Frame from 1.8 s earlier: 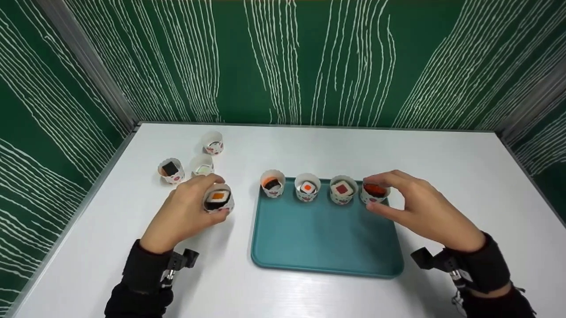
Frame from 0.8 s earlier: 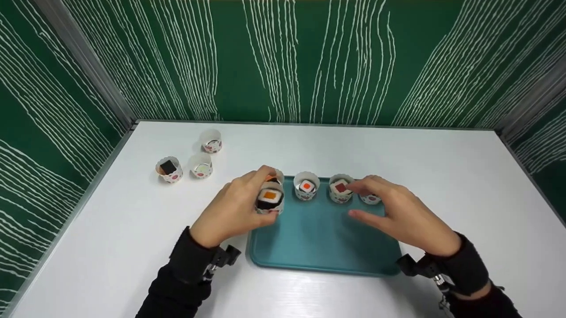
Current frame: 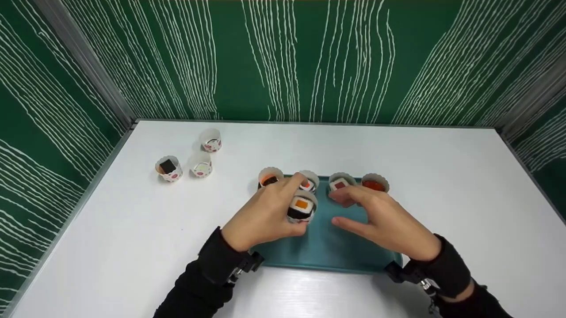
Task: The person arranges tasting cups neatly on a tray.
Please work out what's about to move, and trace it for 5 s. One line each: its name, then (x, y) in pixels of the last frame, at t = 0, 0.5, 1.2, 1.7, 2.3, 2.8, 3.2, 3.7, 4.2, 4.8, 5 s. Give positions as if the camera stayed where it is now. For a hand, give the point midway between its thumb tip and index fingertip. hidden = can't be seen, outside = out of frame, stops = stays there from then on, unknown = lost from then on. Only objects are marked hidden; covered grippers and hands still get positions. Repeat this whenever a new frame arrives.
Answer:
paper cup with orange-centered sushi roll: (302, 207) (314, 212) (319, 212) (321, 212) (325, 214) (325, 215) (326, 217) (323, 219) (305, 221) (277, 225) (271, 226)
left hand: (319, 202) (331, 208) (331, 209) (328, 207) (332, 207) (329, 208) (330, 209) (317, 202) (264, 176) (240, 172) (238, 173)
right hand: (340, 208) (335, 212) (333, 211) (332, 211) (332, 212) (332, 213) (332, 213) (328, 216) (311, 219) (285, 223) (279, 224)

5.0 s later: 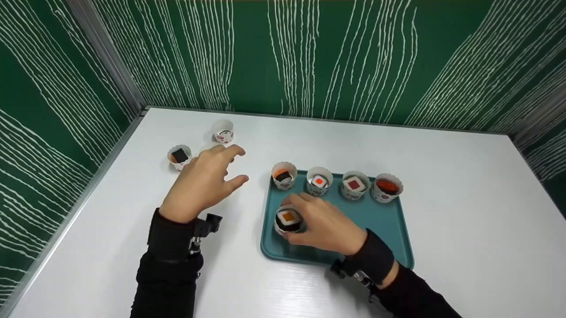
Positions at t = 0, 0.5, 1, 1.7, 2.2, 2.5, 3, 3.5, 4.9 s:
left hand: (255, 165) (253, 161) (249, 159) (239, 159) (234, 152) (230, 148) (233, 146) (230, 151) (235, 151)
right hand: (293, 219) (289, 222) (286, 222) (290, 216) (313, 205) (325, 205) (341, 213) (346, 218) (345, 209)

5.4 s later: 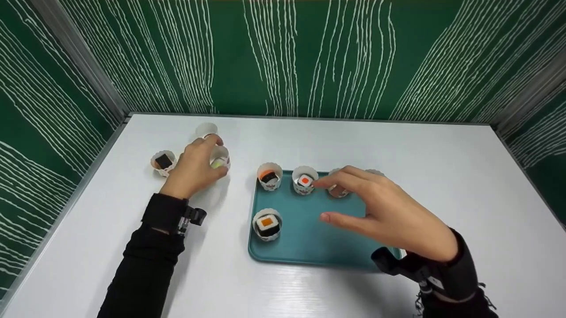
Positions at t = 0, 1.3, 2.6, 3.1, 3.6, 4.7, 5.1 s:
paper cup with green-centered sushi roll: (218, 160) (280, 192) (301, 199) (304, 198) (307, 201) (308, 211) (305, 216)
left hand: (234, 155) (296, 186) (314, 198) (313, 196) (315, 199) (266, 171) (249, 164)
right hand: (328, 201) (323, 194) (317, 199) (316, 200) (314, 200) (314, 210) (313, 215)

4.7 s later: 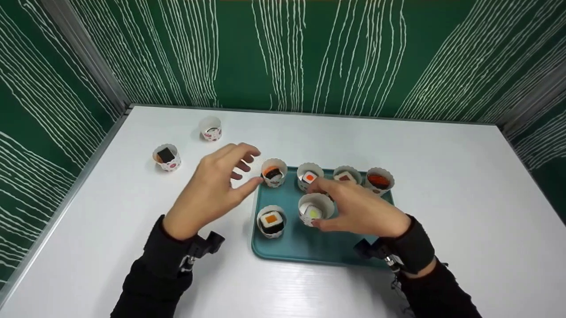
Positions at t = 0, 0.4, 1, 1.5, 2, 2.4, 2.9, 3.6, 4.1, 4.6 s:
left hand: (273, 168) (256, 160) (233, 149) (228, 149) (204, 141) (184, 142) (176, 152) (177, 153) (181, 156) (185, 157)
right hand: (320, 208) (319, 213) (319, 220) (318, 219) (314, 216) (318, 205) (324, 202) stops

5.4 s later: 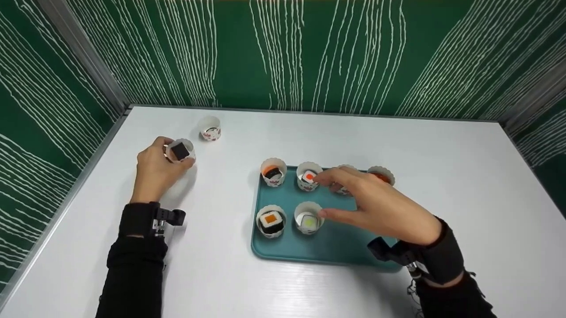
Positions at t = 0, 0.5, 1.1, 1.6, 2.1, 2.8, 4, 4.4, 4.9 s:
paper cup with seaweed-wrapped salmon sushi: (180, 152) (193, 149) (211, 149) (228, 153) (247, 161) (272, 175) (302, 198) (304, 197) (311, 198)
left hand: (194, 150) (207, 147) (226, 148) (242, 153) (263, 161) (287, 174) (313, 198) stops
right hand: (328, 197) (329, 195) (330, 193) (330, 192) (330, 190) (326, 188) (317, 197) stops

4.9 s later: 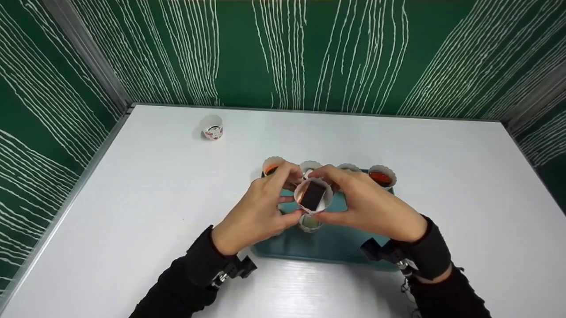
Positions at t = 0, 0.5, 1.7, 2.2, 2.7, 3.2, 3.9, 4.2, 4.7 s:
paper cup with seaweed-wrapped salmon sushi: (313, 196) (326, 200) (353, 203) (353, 208) (351, 212) stops
left hand: (315, 194) (322, 201) (294, 175) (288, 171) (287, 171) (287, 172) (288, 173) (287, 172) (276, 163)
right hand: (322, 198) (327, 201) (357, 202) (357, 206) (355, 211) stops

